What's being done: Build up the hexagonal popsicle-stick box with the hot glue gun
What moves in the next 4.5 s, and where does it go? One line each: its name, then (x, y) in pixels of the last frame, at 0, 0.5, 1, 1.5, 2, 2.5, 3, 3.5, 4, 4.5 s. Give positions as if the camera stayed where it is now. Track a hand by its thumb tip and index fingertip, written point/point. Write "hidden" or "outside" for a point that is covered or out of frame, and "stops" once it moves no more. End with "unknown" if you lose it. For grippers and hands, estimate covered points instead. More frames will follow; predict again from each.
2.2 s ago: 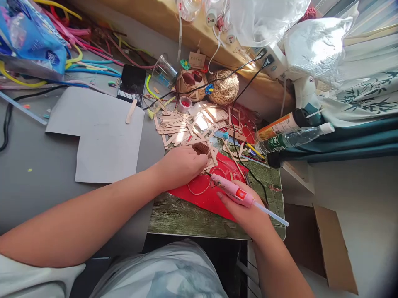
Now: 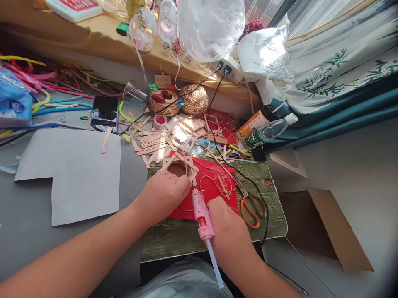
pink hot glue gun: (202, 215) (201, 216) (204, 215) (213, 208) (206, 210) (204, 213) (205, 215) (207, 213) stops
right hand: (210, 220)/(208, 221) (210, 218)/(208, 222) (211, 217)/(212, 222) (212, 211)/(214, 214) (211, 215)/(213, 220) (209, 216)/(212, 221) (211, 219)/(213, 224) (212, 217)/(213, 221) stops

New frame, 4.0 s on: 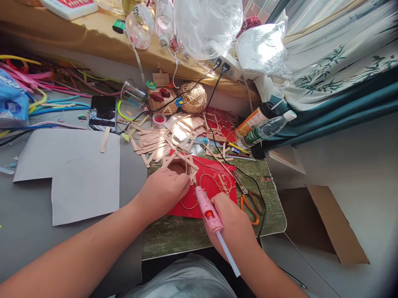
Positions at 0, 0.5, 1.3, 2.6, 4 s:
pink hot glue gun: (208, 210) (209, 212) (210, 209) (223, 197) (215, 208)
right hand: (212, 216)/(211, 215) (209, 215)/(212, 217) (210, 213)/(217, 218) (211, 198)/(213, 199) (206, 208)/(210, 214)

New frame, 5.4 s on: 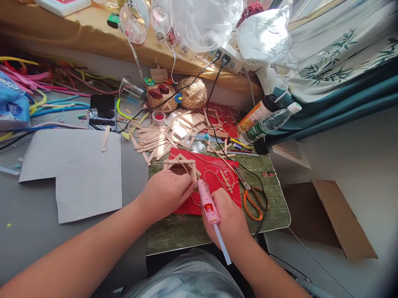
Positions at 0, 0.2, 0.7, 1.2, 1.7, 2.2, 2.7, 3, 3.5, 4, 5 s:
pink hot glue gun: (208, 202) (207, 202) (213, 202) (232, 190) (234, 179) (228, 174) (214, 189) (213, 190) (209, 195) (208, 196) (234, 184)
popsicle-stick box: (182, 172) (181, 172) (182, 173) (182, 172) (183, 178) (188, 189) stops
length of jute twine: (197, 204) (197, 204) (198, 205) (204, 204) (203, 206) (201, 212) (200, 212) (201, 212) (199, 215) (200, 215) (201, 212)
left hand: (193, 183)/(184, 188) (193, 183)/(184, 189) (193, 183)/(184, 188) (188, 182)/(179, 186) (188, 185)/(179, 189) (192, 194)/(185, 197) (194, 195)/(188, 197) stops
right hand: (208, 207)/(211, 208) (208, 206)/(212, 209) (210, 206)/(218, 211) (219, 195)/(219, 193) (227, 183)/(225, 188) (219, 179)/(208, 173) (215, 193)/(222, 199) (216, 195)/(223, 202) (217, 196)/(219, 207) (224, 199)/(218, 210) (223, 188)/(224, 190)

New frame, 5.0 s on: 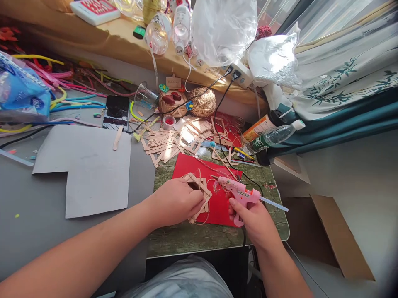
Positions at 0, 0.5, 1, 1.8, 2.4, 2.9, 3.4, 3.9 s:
pink hot glue gun: (239, 193) (236, 204) (232, 216) (219, 224) (220, 221) (222, 218) (254, 194) (259, 195)
popsicle-stick box: (196, 195) (196, 190) (191, 181) stops
length of jute twine: (206, 218) (209, 217) (205, 214) (203, 214) (203, 214) (203, 215) (214, 205) (216, 206)
left hand: (203, 200)/(192, 204) (201, 195)/(191, 200) (198, 184)/(187, 190) (197, 185)/(187, 190) (198, 185)/(187, 191) stops

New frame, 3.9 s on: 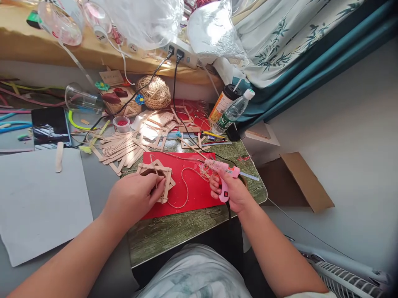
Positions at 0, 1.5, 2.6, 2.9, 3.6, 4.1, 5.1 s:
pink hot glue gun: (223, 172) (218, 182) (216, 182) (214, 174) (187, 158) (195, 157) (213, 193)
right hand: (218, 168)/(218, 182) (211, 190)/(203, 183) (214, 191)/(204, 180) (207, 180)/(198, 171) (186, 163)/(181, 166) (197, 166)/(185, 162) (211, 194)/(203, 195)

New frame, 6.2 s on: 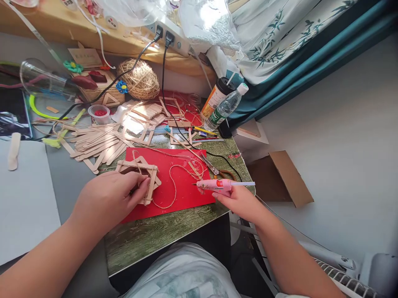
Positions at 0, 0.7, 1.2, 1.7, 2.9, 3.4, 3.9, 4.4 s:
pink hot glue gun: (215, 185) (204, 193) (217, 184) (221, 185) (206, 196) (214, 192) (213, 193) (205, 196)
right hand: (215, 194)/(200, 184) (209, 198)/(194, 190) (222, 191)/(207, 182) (220, 194)/(211, 186) (209, 202)/(215, 204) (214, 196)/(222, 200) (208, 200)/(205, 197) (206, 202)/(213, 203)

